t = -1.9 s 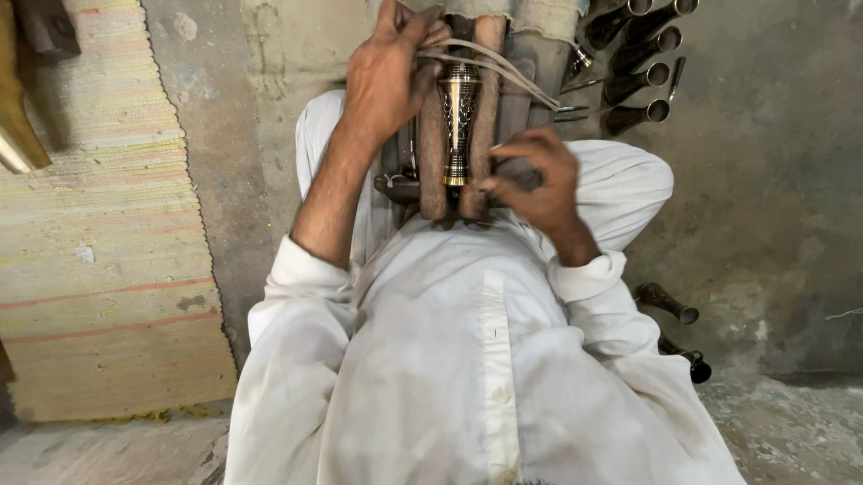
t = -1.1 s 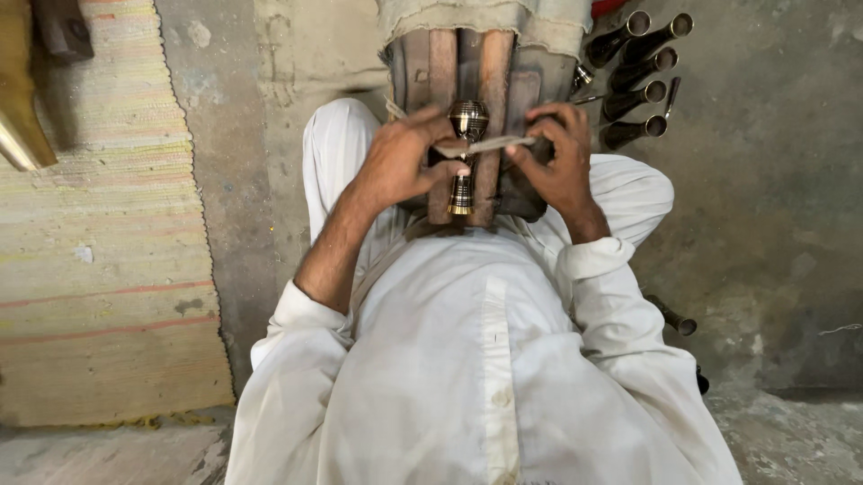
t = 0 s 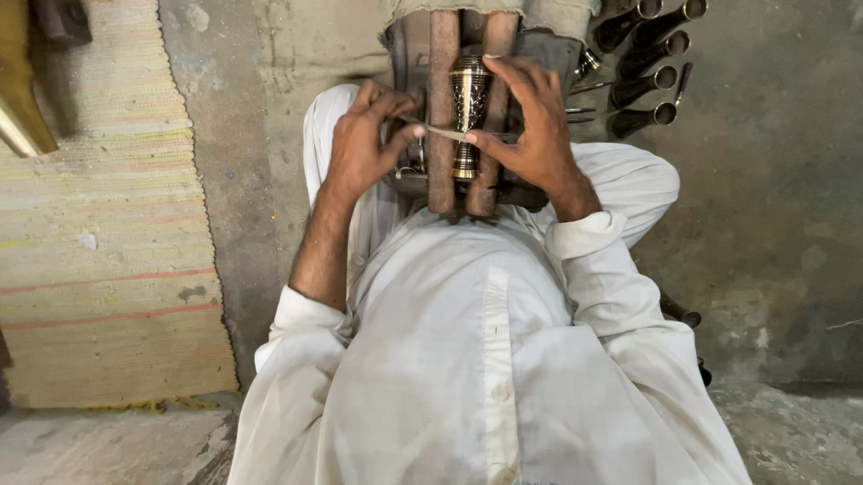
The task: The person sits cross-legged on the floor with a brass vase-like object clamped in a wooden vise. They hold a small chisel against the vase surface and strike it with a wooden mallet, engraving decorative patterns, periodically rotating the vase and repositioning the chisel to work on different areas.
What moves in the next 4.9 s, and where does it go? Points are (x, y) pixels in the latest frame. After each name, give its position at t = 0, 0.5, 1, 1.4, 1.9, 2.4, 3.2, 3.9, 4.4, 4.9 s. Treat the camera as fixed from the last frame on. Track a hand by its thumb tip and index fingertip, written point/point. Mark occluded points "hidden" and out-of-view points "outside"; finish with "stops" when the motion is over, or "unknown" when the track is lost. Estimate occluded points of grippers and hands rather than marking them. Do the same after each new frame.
grey strap: (458, 136) (473, 148) (468, 152) (476, 144) stops
left hand: (435, 125)/(419, 89) (421, 158)/(412, 145) (422, 150)/(416, 131) (417, 109)/(409, 95) (425, 110)/(415, 108) (427, 82)/(419, 66) (420, 72)/(413, 55) (423, 68)/(414, 60) (445, 74)/(430, 56) (406, 59)/(409, 56)
right hand: (446, 137)/(474, 39) (519, 140)/(532, 136) (446, 112)/(472, 34) (535, 90)/(542, 87) (539, 104)/(542, 113) (538, 74)/(541, 95) (536, 82)/(543, 101) (538, 82)/(546, 100) (532, 79)/(543, 97) (530, 77)/(542, 95)

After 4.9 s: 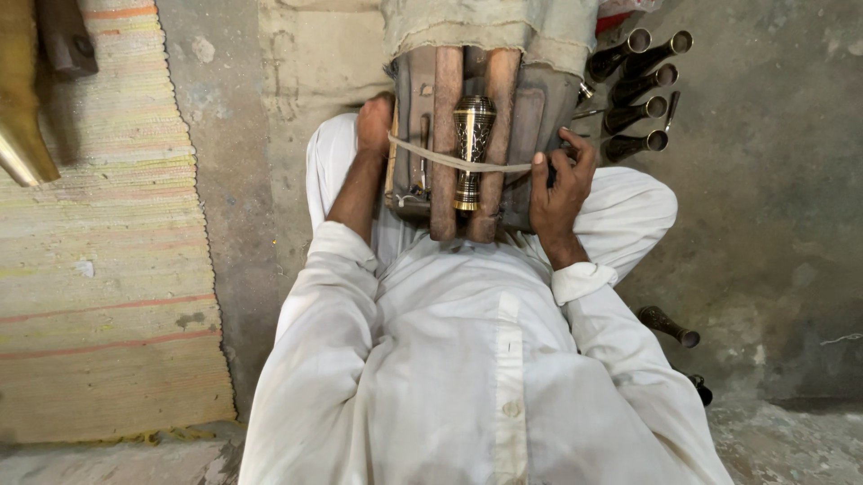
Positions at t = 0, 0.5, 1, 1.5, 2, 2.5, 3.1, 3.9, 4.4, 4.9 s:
grey strap: (469, 166) (470, 159) (472, 150) (471, 148) (469, 167) (475, 176) stops
small chisel: (425, 148) (425, 148) (425, 148) (425, 148) (425, 148) (425, 148) (421, 119) (493, 131) (491, 126) (477, 123)
dark wooden mallet stick: hidden hidden hidden hidden hidden hidden hidden (608, 126) (616, 111) (633, 101)
left hand: (401, 85)/(405, 81) (404, 80)/(411, 69) (402, 65)/(407, 73) (402, 75)/(402, 76) (419, 159)/(405, 168) (392, 114)/(404, 99) (441, 127)/(433, 98) (486, 151)/(492, 115) (488, 147)/(484, 117) (482, 141)/(479, 113)
right hand: (525, 103)/(536, 120) (547, 84)/(554, 76) (534, 159)/(541, 151) (519, 160)/(529, 152) (519, 132)/(512, 139) (589, 81)/(587, 76) (549, 124)/(518, 130) (580, 149)/(594, 139) (617, 119)/(622, 101) (622, 118)/(638, 103)

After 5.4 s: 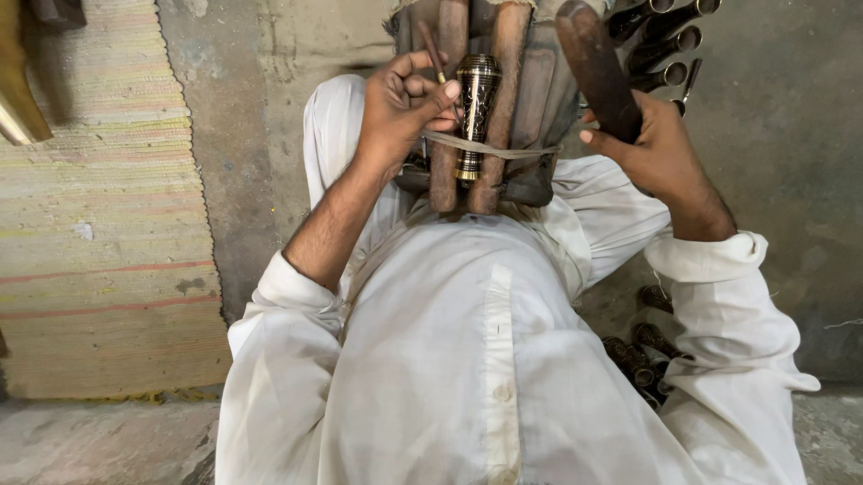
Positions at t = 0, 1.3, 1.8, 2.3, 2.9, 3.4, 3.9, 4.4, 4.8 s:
small chisel: (440, 70) (498, 94) (505, 97) (494, 92) (495, 100) (496, 104) (496, 105) (494, 102) (447, 74)
dark wooden mallet stick: (607, 88) (639, 83) (673, 67) (641, 62) (661, 57) (712, 45) (684, 60) (680, 58) (657, 66)
left hand: (451, 87)/(445, 59) (494, 117)/(498, 79) (496, 119)/(504, 80) (484, 117)/(489, 80) (485, 118)/(491, 80) (481, 120)/(493, 85) (480, 120)/(494, 87) (482, 123)/(489, 90) (460, 91)/(444, 62)
right hand: (583, 138)/(592, 121) (645, 101)/(659, 79) (647, 97)/(671, 84) (643, 73)/(655, 58) (646, 88)/(661, 65) (651, 85)/(674, 55) (667, 92)/(677, 69) (698, 95)/(693, 61) (622, 104)/(666, 58)

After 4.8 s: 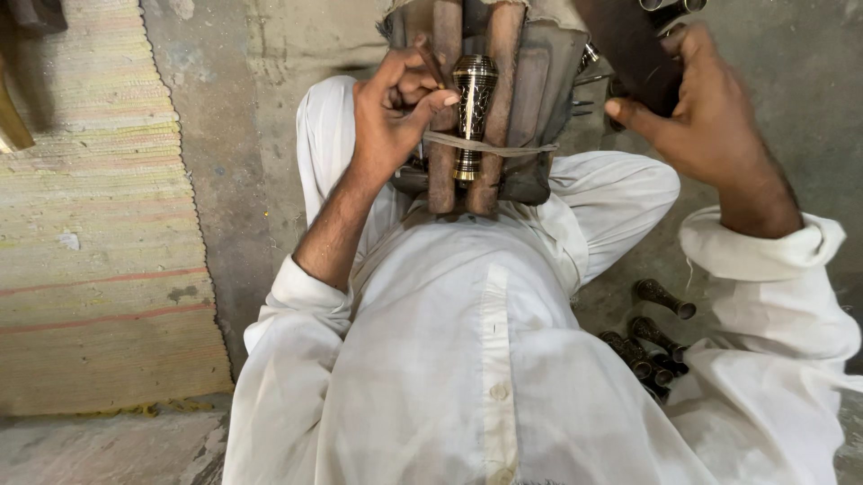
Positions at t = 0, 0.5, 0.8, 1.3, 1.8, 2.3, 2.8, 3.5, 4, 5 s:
small chisel: (437, 74) (497, 91) (493, 92) (494, 89) (453, 95) (457, 92) (461, 89) (462, 92) (458, 87) (471, 83)
dark wooden mallet stick: (645, 63) (595, 88) (608, 90) (623, 83) (598, 89) (622, 41) (606, 20) (619, 33) (627, 25) (632, 30)
left hand: (450, 91)/(434, 62) (491, 115)/(492, 75) (480, 114)/(481, 81) (481, 111)/(482, 81) (459, 109)/(446, 78) (464, 109)/(447, 75) (463, 109)/(451, 82) (467, 110)/(453, 73) (464, 111)/(448, 76) (472, 108)/(464, 68)
right hand: (611, 101)/(652, 55) (570, 123)/(572, 89) (606, 107)/(612, 71) (612, 106)/(627, 70) (570, 105)/(601, 89) (619, 48)/(609, 27) (611, 42)/(610, 18) (625, 45)/(619, 22) (629, 43)/(629, 23) (616, 41)/(622, 18)

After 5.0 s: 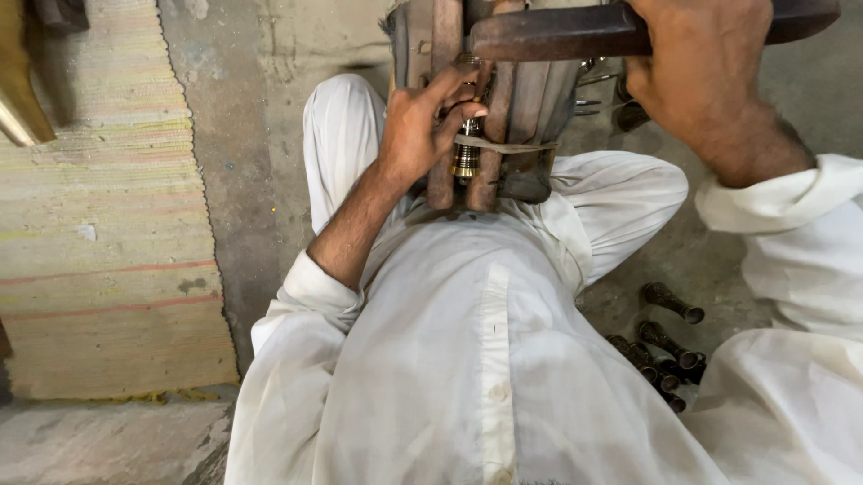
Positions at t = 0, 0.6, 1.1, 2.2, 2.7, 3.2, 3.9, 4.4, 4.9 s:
small chisel: (481, 84) (488, 82) (484, 78) (482, 74) (482, 77) (480, 75) (420, 78) (498, 71) (507, 78)
dark wooden mallet stick: (645, 30) (671, 20) (669, 17) (649, 8) outside outside (495, 54) (567, 70) (640, 59)
left hand: (481, 108)/(474, 68) (483, 110)/(480, 69) (483, 104)/(479, 63) (482, 100)/(475, 59) (483, 98)/(481, 53) (483, 97)/(476, 56) (439, 94)/(426, 63) (492, 95)/(501, 54) (499, 101)/(505, 63)
right hand: (628, 41)/(635, 18) (636, 40)/(653, 15) (655, 43)/(647, 14) (651, 34)/(660, 11) (657, 29)/(667, 4) (681, 18)/outside (452, 85)/(488, 52) (528, 72)/(523, 44) (610, 91)/(628, 71)

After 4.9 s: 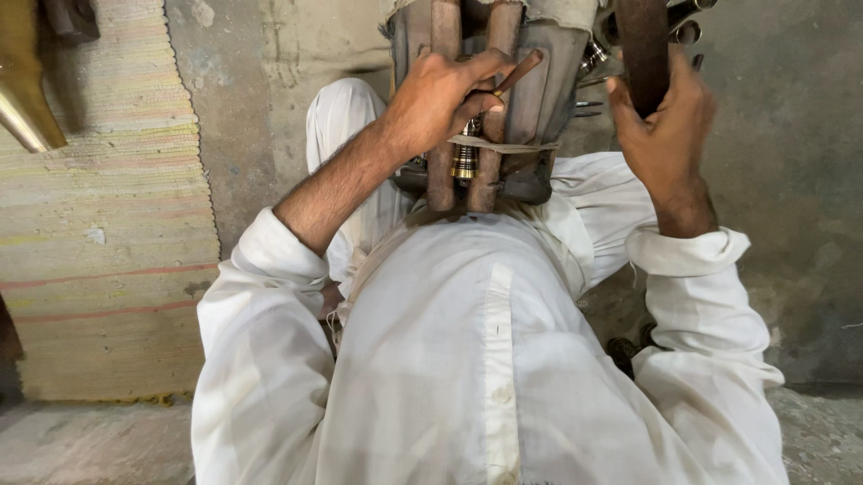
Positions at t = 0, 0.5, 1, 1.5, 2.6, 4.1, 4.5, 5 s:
dark wooden mallet stick: (645, 61) (647, 60) (677, 51) (654, 82) (610, 105) (656, 80) (677, 81) (668, 87)
left hand: (502, 104)/(507, 66) (502, 102)/(509, 62) (505, 101)/(512, 66) (505, 105)/(515, 64) (504, 103)/(517, 63) (508, 106)/(525, 67) (513, 107)/(528, 69) (510, 102)/(527, 59)
right hand: (614, 92)/(632, 73) (639, 87)/(662, 49) (641, 88)/(657, 56) (648, 97)/(658, 69) (592, 132)/(613, 108) (641, 109)/(663, 78) (650, 123)/(668, 92) (641, 118)/(664, 93)

